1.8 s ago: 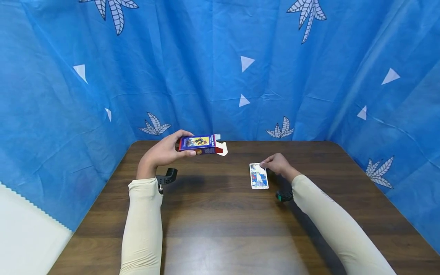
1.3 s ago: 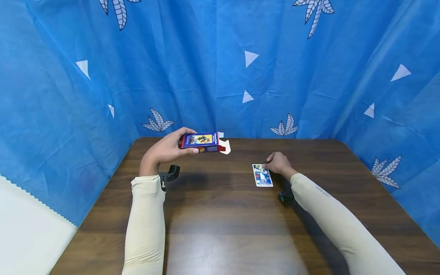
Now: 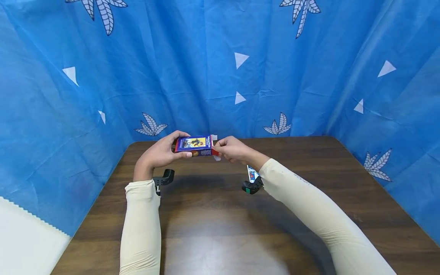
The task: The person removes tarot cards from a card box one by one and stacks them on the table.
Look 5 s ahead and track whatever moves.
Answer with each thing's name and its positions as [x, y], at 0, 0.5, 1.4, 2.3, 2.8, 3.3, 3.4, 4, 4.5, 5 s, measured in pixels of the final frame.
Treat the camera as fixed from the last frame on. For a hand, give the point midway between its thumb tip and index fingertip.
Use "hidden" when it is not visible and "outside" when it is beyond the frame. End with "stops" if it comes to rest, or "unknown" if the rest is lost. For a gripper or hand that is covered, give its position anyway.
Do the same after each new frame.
tarot card with red and orange picture: hidden [214, 144] [223, 143] [254, 166] [254, 175] [256, 174] [257, 174] [257, 175] [253, 176] [253, 176]
right hand: [213, 152] [218, 151] [237, 144] [260, 154] [259, 164] [260, 165] [260, 165] [260, 164] [225, 143] [211, 152]

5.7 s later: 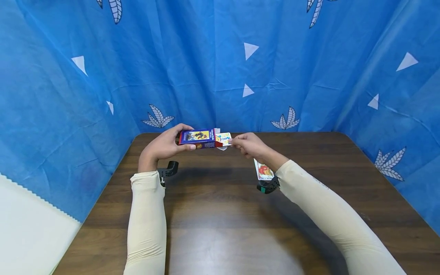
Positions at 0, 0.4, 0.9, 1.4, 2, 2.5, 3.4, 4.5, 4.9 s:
tarot card with colorful wheel picture: [223, 139] [227, 140] [224, 138] [229, 133] [266, 140] [264, 164] [264, 168] stops
right hand: [229, 145] [237, 145] [227, 144] [242, 134] [267, 127] [268, 152] [268, 158] [223, 141] [225, 144]

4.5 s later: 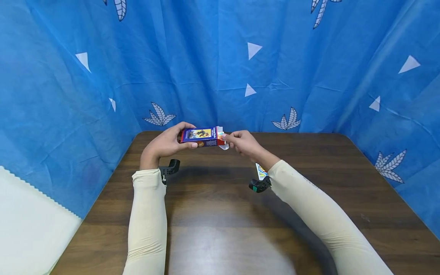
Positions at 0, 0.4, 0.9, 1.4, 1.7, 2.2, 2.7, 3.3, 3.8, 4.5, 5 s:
tarot card with yellow-robed figure: [221, 136] [222, 137] [233, 134] [254, 146] [270, 160] [265, 167] [265, 168] stops
right hand: [224, 140] [226, 143] [245, 137] [262, 137] [271, 146] [270, 156] [268, 158] [259, 146] [227, 141] [223, 146] [232, 145]

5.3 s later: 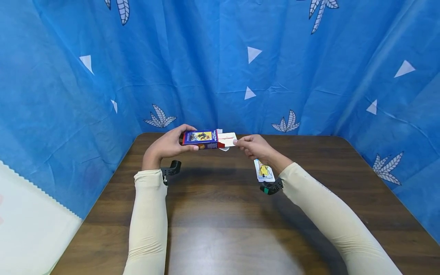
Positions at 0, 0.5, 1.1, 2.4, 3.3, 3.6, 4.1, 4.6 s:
white tarot card with wand picture: [228, 139] [232, 136] [256, 144] [262, 169] [257, 175] stops
right hand: [235, 146] [246, 140] [263, 134] [267, 160] [238, 139] [223, 141] [218, 145] [224, 145]

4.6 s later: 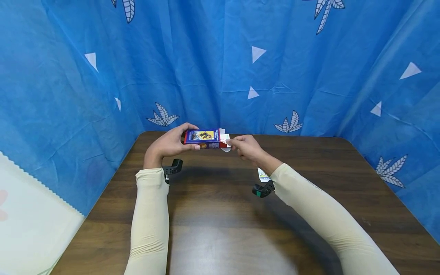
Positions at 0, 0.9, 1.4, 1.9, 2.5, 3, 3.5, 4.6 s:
tarot card with red-robed figure: [225, 139] [231, 136] [239, 132] [253, 142] [266, 165] [266, 168] [267, 169] [263, 175]
right hand: [228, 145] [241, 141] [251, 139] [263, 141] [271, 154] [270, 158] [270, 160] [225, 147]

